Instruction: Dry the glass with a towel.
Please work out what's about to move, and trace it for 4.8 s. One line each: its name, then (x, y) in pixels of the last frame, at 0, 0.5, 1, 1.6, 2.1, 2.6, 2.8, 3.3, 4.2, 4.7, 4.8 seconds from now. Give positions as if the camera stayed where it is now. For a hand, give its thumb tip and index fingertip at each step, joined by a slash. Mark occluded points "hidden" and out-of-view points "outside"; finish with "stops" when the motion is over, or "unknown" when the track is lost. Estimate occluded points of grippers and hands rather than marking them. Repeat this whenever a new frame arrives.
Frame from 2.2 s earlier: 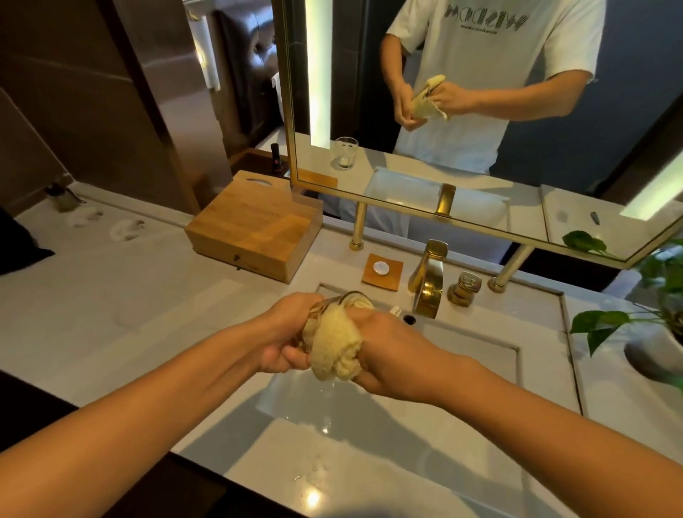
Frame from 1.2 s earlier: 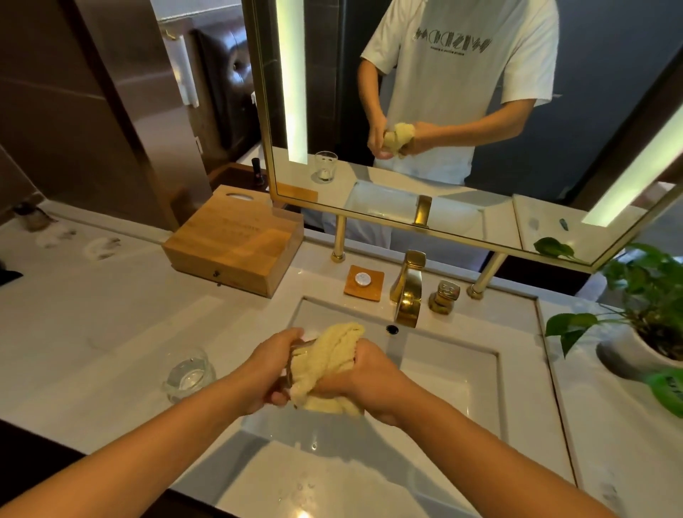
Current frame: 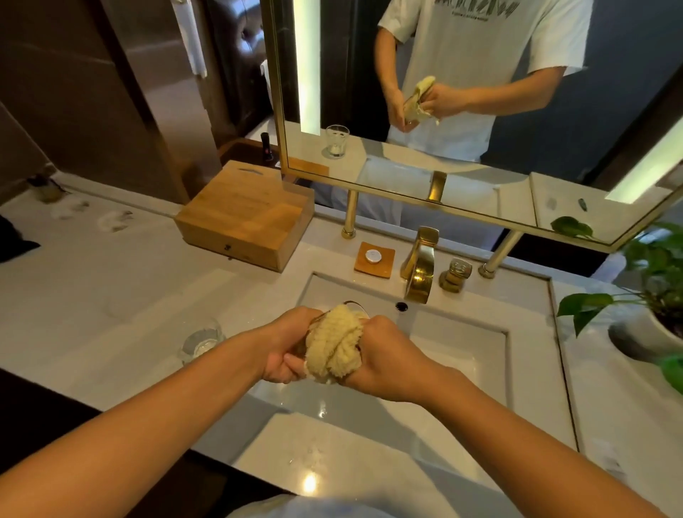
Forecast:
yellow towel: (335, 342) (359, 331) (360, 318) (349, 305) (356, 320) (365, 334) (403, 295) (352, 357) (350, 319) (358, 339) (359, 349)
clear drinking glass: (316, 331) (329, 323) (330, 333) (315, 310) (324, 337) (319, 355) (317, 331) (343, 303) (321, 306) (337, 306) (340, 312)
left hand: (332, 321)/(332, 337) (325, 301)/(338, 309) (329, 294)/(337, 317) (320, 290)/(337, 296) (357, 283)/(367, 306) (346, 290)/(371, 371) (304, 273)/(363, 316) (365, 321)/(351, 280) (334, 282)/(369, 301) (345, 296)/(342, 294) (355, 309)/(349, 293)
right hand: (316, 365)/(314, 343) (338, 325)/(329, 310) (342, 341)/(338, 314) (318, 328)/(318, 306) (343, 350)/(335, 316) (361, 348)/(370, 344) (403, 305)/(398, 276) (398, 303)/(346, 302) (319, 346)/(326, 277) (348, 288)/(350, 295) (341, 296)/(345, 297)

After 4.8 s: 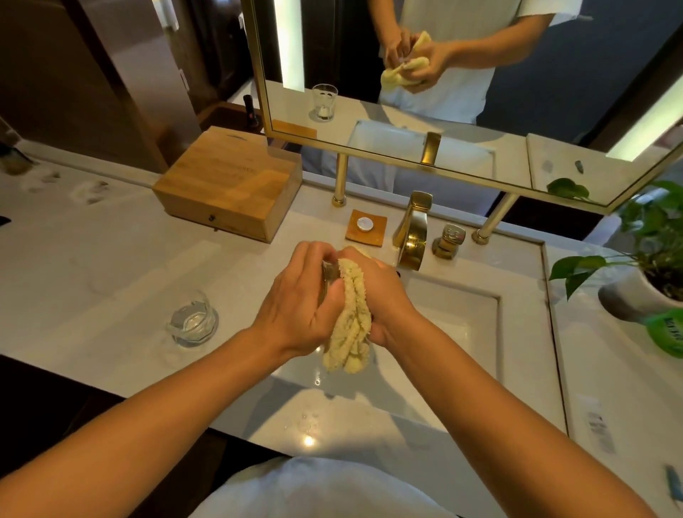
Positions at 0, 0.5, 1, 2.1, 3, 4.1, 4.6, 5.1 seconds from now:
yellow towel: (350, 317) (350, 305) (344, 300) (282, 334) (273, 291) (219, 270) (219, 259) (223, 261)
clear drinking glass: (329, 280) (322, 277) (324, 264) (261, 253) (207, 243) (197, 250) stops
clear drinking glass: (191, 318) (191, 318) (191, 318) (191, 318) (191, 318) (191, 318) (203, 291) (215, 297)
left hand: (343, 276)/(338, 260) (330, 259)/(319, 238) (329, 260)/(329, 254) (232, 214)/(233, 236) (216, 249)/(217, 232) (166, 347)/(170, 279) (212, 311)/(206, 280) (237, 283)/(249, 254)
right hand: (330, 263)/(334, 265) (342, 255)/(344, 262) (342, 245)/(337, 264) (276, 278)/(278, 299) (251, 271)/(256, 261) (229, 256)/(216, 238) (235, 244)/(214, 233) (213, 298)/(211, 249)

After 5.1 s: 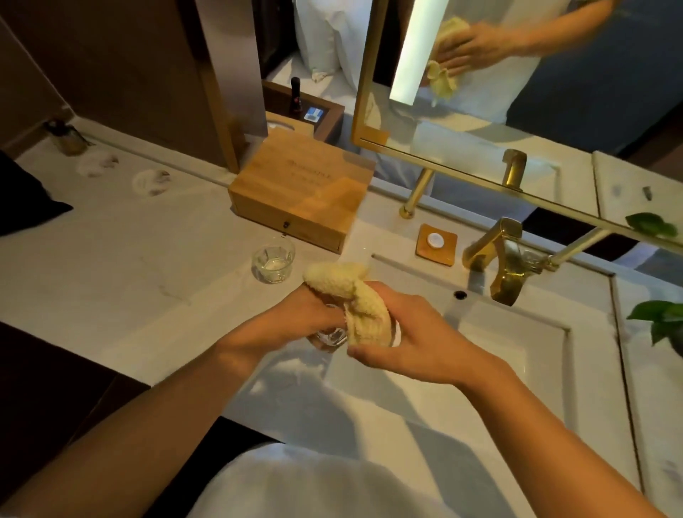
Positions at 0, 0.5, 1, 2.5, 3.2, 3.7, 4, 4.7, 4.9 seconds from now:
yellow towel: (355, 302) (441, 359) (509, 362) (443, 333) (485, 319) (500, 367) (476, 324) (466, 341) (450, 357)
clear drinking glass: (330, 331) (371, 366) (442, 325) (409, 303) (423, 307) (436, 335) (421, 311) (414, 329) (396, 346)
left hand: (361, 322)/(369, 291) (437, 376)/(432, 369) (495, 334)/(477, 312) (428, 290)/(424, 316) (440, 280)/(443, 302) (473, 338)/(468, 321) (447, 287)/(457, 311) (431, 301)/(448, 320) (450, 339)/(461, 374)
right hand: (348, 344)/(340, 287) (419, 420)/(395, 358) (489, 356)/(467, 326) (439, 366)/(421, 337) (451, 351)/(449, 321) (481, 357)/(455, 320) (442, 355)/(437, 320) (438, 353)/(435, 333) (437, 390)/(427, 361)

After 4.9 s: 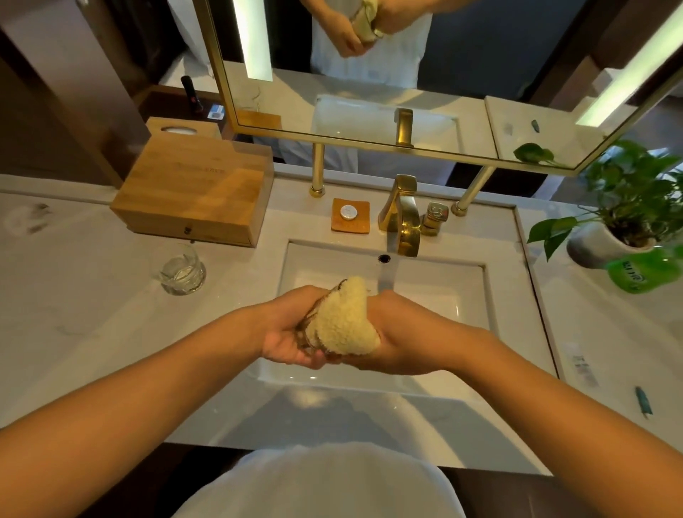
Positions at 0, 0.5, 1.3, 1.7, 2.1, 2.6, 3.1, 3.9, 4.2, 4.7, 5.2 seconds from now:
yellow towel: (344, 319) (364, 333) (359, 315) (357, 314) (354, 295) (350, 276) (354, 333) (376, 298) (362, 240) (363, 265) (382, 316)
clear drinking glass: (316, 323) (329, 343) (331, 313) (332, 305) (312, 356) (296, 309) (328, 277) (346, 254) (334, 258) (339, 270) (339, 286)
left hand: (346, 302)/(357, 333) (338, 377)/(360, 355) (330, 358)/(354, 313) (318, 316)/(343, 265) (303, 398)/(326, 373) (295, 322)/(344, 330) (343, 308)/(341, 251) (365, 255)/(344, 229) (335, 218)/(350, 256) (330, 228)/(343, 261) (355, 306)/(372, 249)
right hand: (334, 354)/(324, 330) (351, 379)/(333, 332) (350, 368)/(327, 319) (348, 314)/(324, 277) unknown

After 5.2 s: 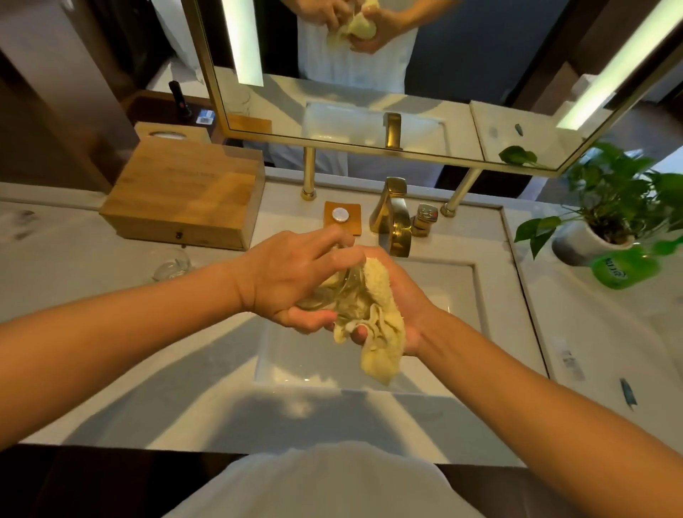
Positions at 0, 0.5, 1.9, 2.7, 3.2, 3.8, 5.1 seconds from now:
yellow towel: (377, 315) (351, 250) (353, 296) (350, 318) (349, 333) (291, 354) (246, 323)
clear drinking glass: (334, 286) hidden (325, 267) (329, 289) (303, 293) (194, 330) hidden
left hand: (351, 305)/(366, 249) (322, 210)/(349, 228) (327, 243)/(324, 245) (346, 284)/(319, 263) (323, 292)/(289, 270) (223, 322)/(177, 317) (204, 290)/(191, 289)
right hand: (331, 252)/(307, 274) (322, 291)/(344, 238) (351, 244)/(330, 258) (333, 281)/(331, 289) (329, 301)/(329, 308) (272, 325)/(276, 321) (237, 298)/(233, 299)

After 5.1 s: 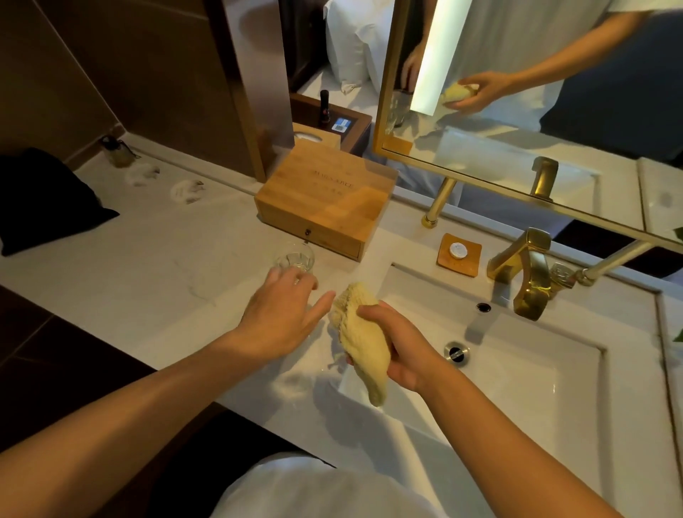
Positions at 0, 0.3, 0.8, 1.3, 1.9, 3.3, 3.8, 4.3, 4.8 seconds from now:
yellow towel: (363, 339) (369, 314) (373, 277) (374, 257) (328, 221) (331, 192) stops
clear drinking glass: hidden (272, 308) (272, 308) (272, 308) (272, 308) (272, 308) (272, 308) (280, 305) (265, 286)
left hand: (332, 294)/(315, 287) (373, 298)/(366, 290) (384, 304)/(401, 278) (362, 262)/(356, 245) (297, 157)/(302, 174) (303, 167)/(296, 163) (301, 224)/(292, 217) (304, 322)/(273, 282) (278, 305)/(267, 272)
right hand: (357, 311)/(348, 308) (376, 312)/(366, 276) (381, 310)/(394, 217) (384, 260)/(399, 244) (367, 185)/(361, 184) (369, 200)/(379, 194) (365, 252)/(366, 246) (304, 286)/(293, 240) (287, 292)/(284, 249)

